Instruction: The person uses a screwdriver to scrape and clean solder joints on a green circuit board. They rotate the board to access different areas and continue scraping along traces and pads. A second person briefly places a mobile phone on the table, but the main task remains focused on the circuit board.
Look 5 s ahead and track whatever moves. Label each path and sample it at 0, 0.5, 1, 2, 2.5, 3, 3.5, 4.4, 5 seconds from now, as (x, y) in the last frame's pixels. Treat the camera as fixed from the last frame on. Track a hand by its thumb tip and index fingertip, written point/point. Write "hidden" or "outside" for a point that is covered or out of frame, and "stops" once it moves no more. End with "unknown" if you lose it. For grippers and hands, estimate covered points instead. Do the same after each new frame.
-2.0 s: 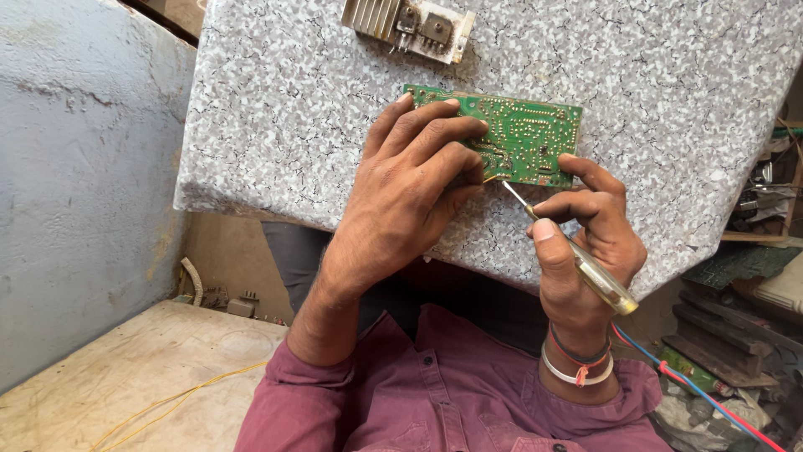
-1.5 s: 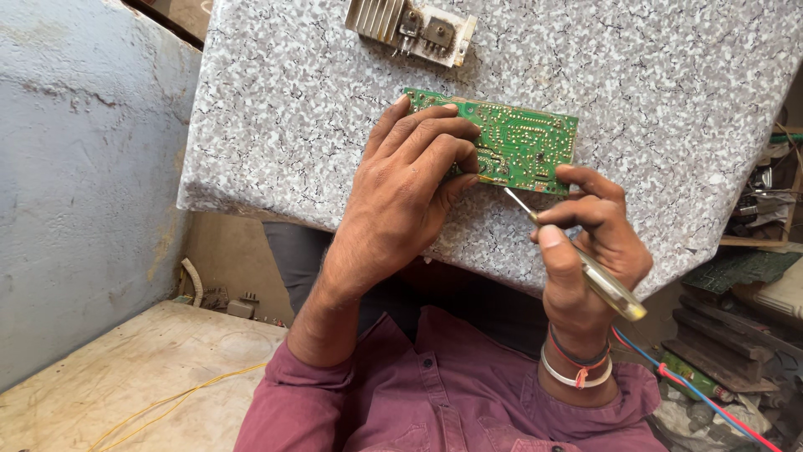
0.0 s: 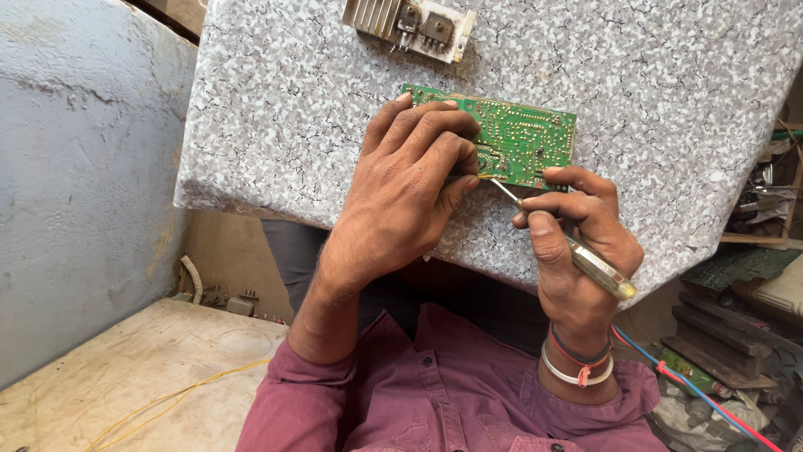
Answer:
clear-handled tester screwdriver: (570, 246) (579, 250) (603, 229) (582, 213) (606, 207) (587, 225) (572, 254) (566, 252) (575, 252)
left hand: (477, 181)/(468, 160) (477, 178)/(468, 158) (474, 185)/(465, 170) (471, 189)/(461, 172) (471, 189)/(461, 172) (468, 193)/(457, 187) (478, 202)/(459, 187) (470, 197)/(456, 186) (468, 197)/(456, 186)
right hand: (533, 214)/(533, 207) (551, 216)/(544, 207) (573, 213)/(599, 187) (550, 203)/(568, 171) (562, 200)/(609, 160) (554, 212)/(563, 186) (533, 226)/(528, 200) (530, 218)/(518, 201) (546, 216)/(529, 201)

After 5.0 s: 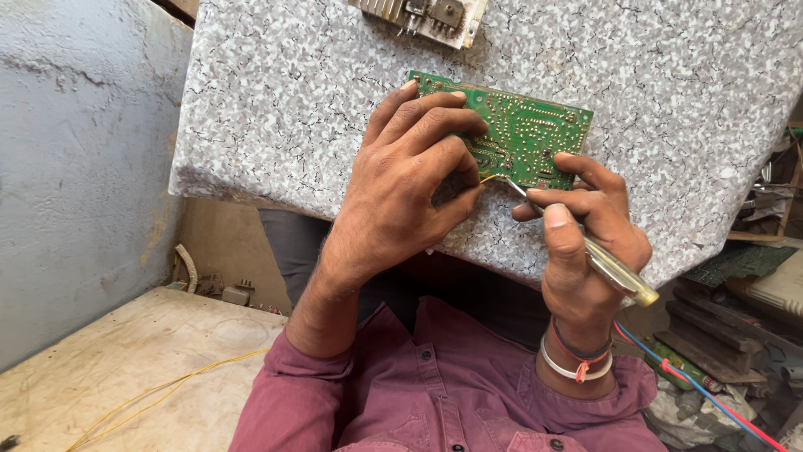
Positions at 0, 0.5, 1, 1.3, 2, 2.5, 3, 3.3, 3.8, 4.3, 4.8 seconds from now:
green circuit board with yellow wire: (496, 131) (497, 130) (493, 133) (493, 133) (494, 136) (492, 137) (491, 134) (492, 135) (494, 135) (487, 138) (475, 172)
clear-handled tester screwdriver: (587, 246) (598, 244) (614, 239) (635, 222) (639, 224) (619, 224) (613, 216) (613, 217) (616, 220) (607, 223) (611, 238)
left hand: (477, 188)/(465, 176) (479, 188)/(465, 176) (475, 186)/(461, 177) (472, 188)/(456, 179) (477, 189)/(460, 182) (472, 189)/(458, 182) (470, 187)/(456, 177) (471, 188)/(457, 179) (472, 188)/(458, 181) (474, 175)/(455, 106) (476, 189)/(433, 105)
right hand: (558, 208)/(540, 193) (570, 205)/(549, 193) (581, 209)/(601, 179) (609, 197)/(633, 161) (590, 209)/(643, 164) (571, 201)/(628, 168) (557, 198)/(621, 163) (560, 198)/(621, 163) (560, 201)/(621, 166) (556, 200)/(611, 170) (560, 205)/(612, 186)

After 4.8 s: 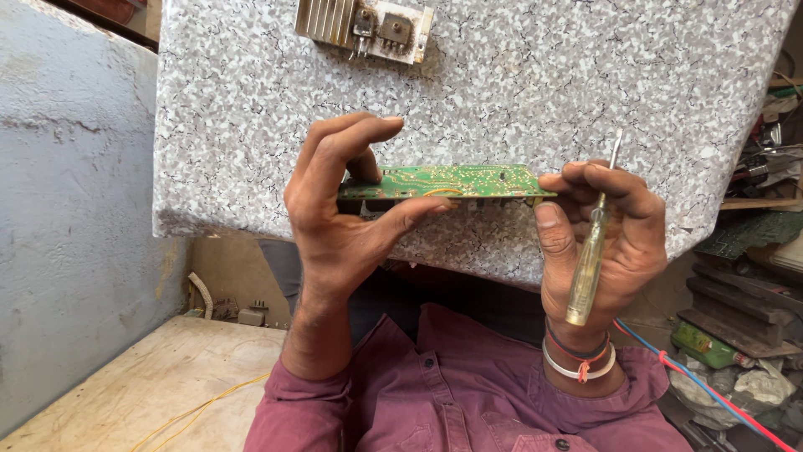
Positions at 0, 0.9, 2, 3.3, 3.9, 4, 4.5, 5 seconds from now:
clear-handled tester screwdriver: (595, 235) (572, 230) (557, 231) (544, 234) (560, 256) stops
left hand: (449, 201)/(392, 125) (408, 173)/(398, 139) (430, 160)/(407, 120) (390, 163)/(392, 117) (386, 171)/(400, 131) (386, 173)/(400, 132) (390, 172)/(406, 138) (389, 174)/(404, 140)
right hand: (540, 206)/(591, 182) (523, 204)/(554, 181) (517, 202)/(537, 188) (503, 204)/(522, 179) (501, 204)/(540, 212) (499, 203)/(537, 219) stops

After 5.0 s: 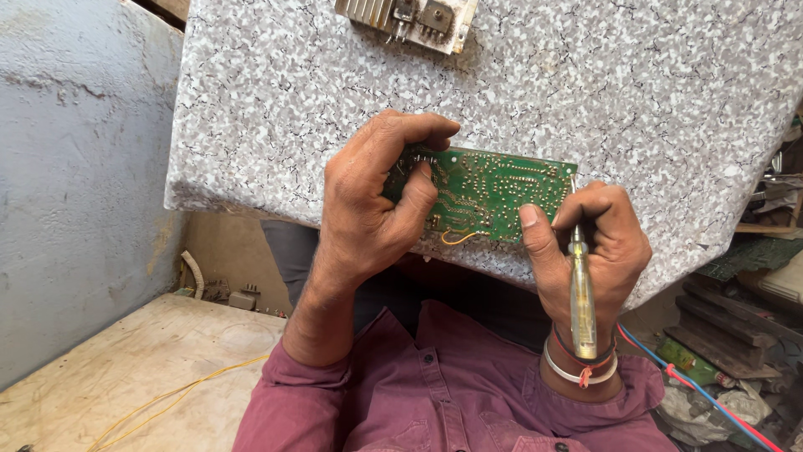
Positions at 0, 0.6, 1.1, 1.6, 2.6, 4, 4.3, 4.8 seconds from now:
green circuit board with yellow wire: (479, 193) (478, 174) (480, 175) (479, 174) (479, 173) (480, 170) (479, 172) (488, 170)
clear-handled tester screwdriver: (580, 269) (606, 254) (584, 250) (572, 238) (589, 231) (581, 233) (575, 232) (564, 235)
left hand: (420, 166)/(442, 133) (439, 155)/(447, 121) (456, 169)/(457, 116) (461, 170)/(464, 121) (461, 170)/(464, 125) (465, 169)/(468, 120) stops
right hand: (526, 209)/(560, 231) (587, 229)/(570, 187) (535, 214)/(560, 207) (530, 216)/(547, 197) (553, 203)/(549, 192) (548, 195)/(559, 179) (541, 194)/(554, 188) (531, 204)/(547, 185)

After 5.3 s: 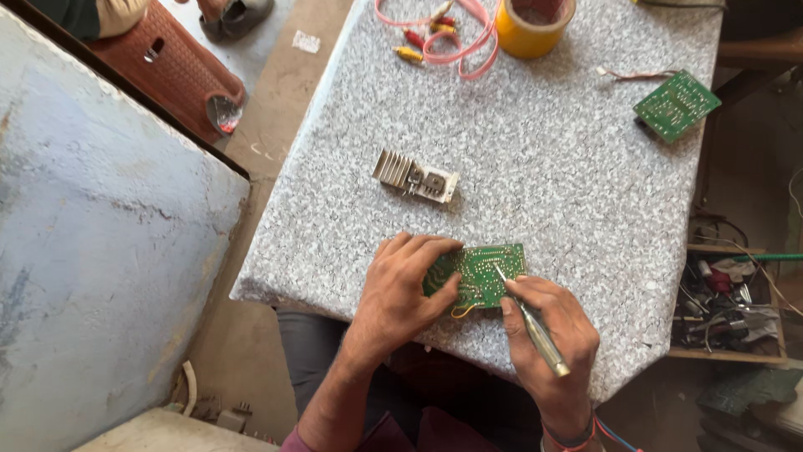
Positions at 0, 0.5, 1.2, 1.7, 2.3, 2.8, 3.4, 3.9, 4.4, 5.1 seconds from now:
green circuit board with yellow wire: (467, 277) (466, 275) (477, 278) (475, 277) (476, 277) (473, 263) (458, 255) (451, 249) stops
clear-handled tester screwdriver: (531, 321) (542, 314) (529, 338) (540, 325) (545, 315) (539, 311) (536, 332) (526, 355) (515, 354) (518, 355)
left hand: (456, 280)/(457, 246) (455, 266)/(438, 223) (456, 278)/(458, 240) (446, 262)/(442, 222) (481, 317)/(459, 220) (464, 298)/(449, 210) (468, 289)/(455, 225) (442, 275)/(460, 243) (449, 276)/(460, 247) (460, 281)/(460, 252)
right hand: (503, 300)/(514, 286) (515, 291)/(525, 277) (500, 314)/(506, 302) (510, 305)/(522, 290) (514, 296)/(529, 277) (510, 296)/(525, 274) (503, 306)/(513, 290) (491, 327)/(489, 313) (479, 329)/(474, 314) (480, 329)/(474, 317)

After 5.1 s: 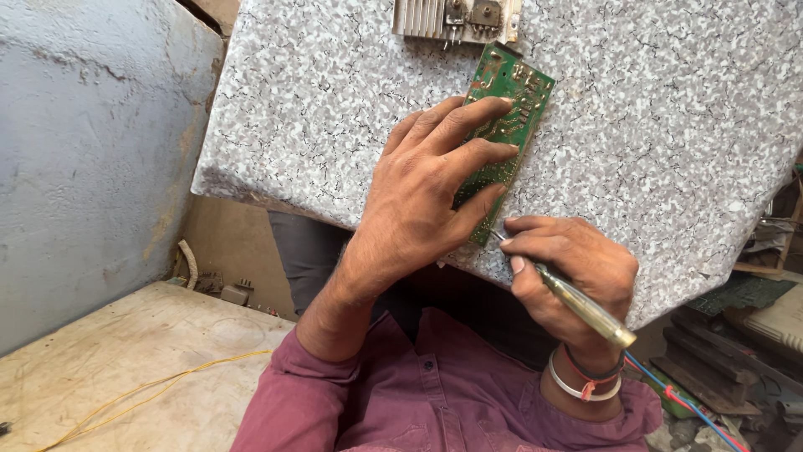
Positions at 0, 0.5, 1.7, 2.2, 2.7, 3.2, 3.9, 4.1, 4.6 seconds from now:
clear-handled tester screwdriver: (563, 290) (568, 286) (567, 278) (576, 284) (572, 279) (572, 276) (567, 277) (566, 276) (579, 277)
left hand: (499, 191)/(506, 153) (500, 190)/(506, 151) (500, 173)/(500, 90) (498, 172)/(501, 89) (500, 173)/(503, 91) (501, 169)/(505, 91) (494, 164)/(507, 91) (491, 165)/(509, 95) (488, 172)/(505, 91)
right hand: (517, 253)/(513, 239) (518, 254)/(512, 238) (527, 241)/(534, 220) (528, 243)/(533, 232) (522, 246)/(526, 230) (524, 242)/(529, 226) (519, 243)/(523, 227) (518, 243)/(522, 228) (531, 238)/(535, 222)

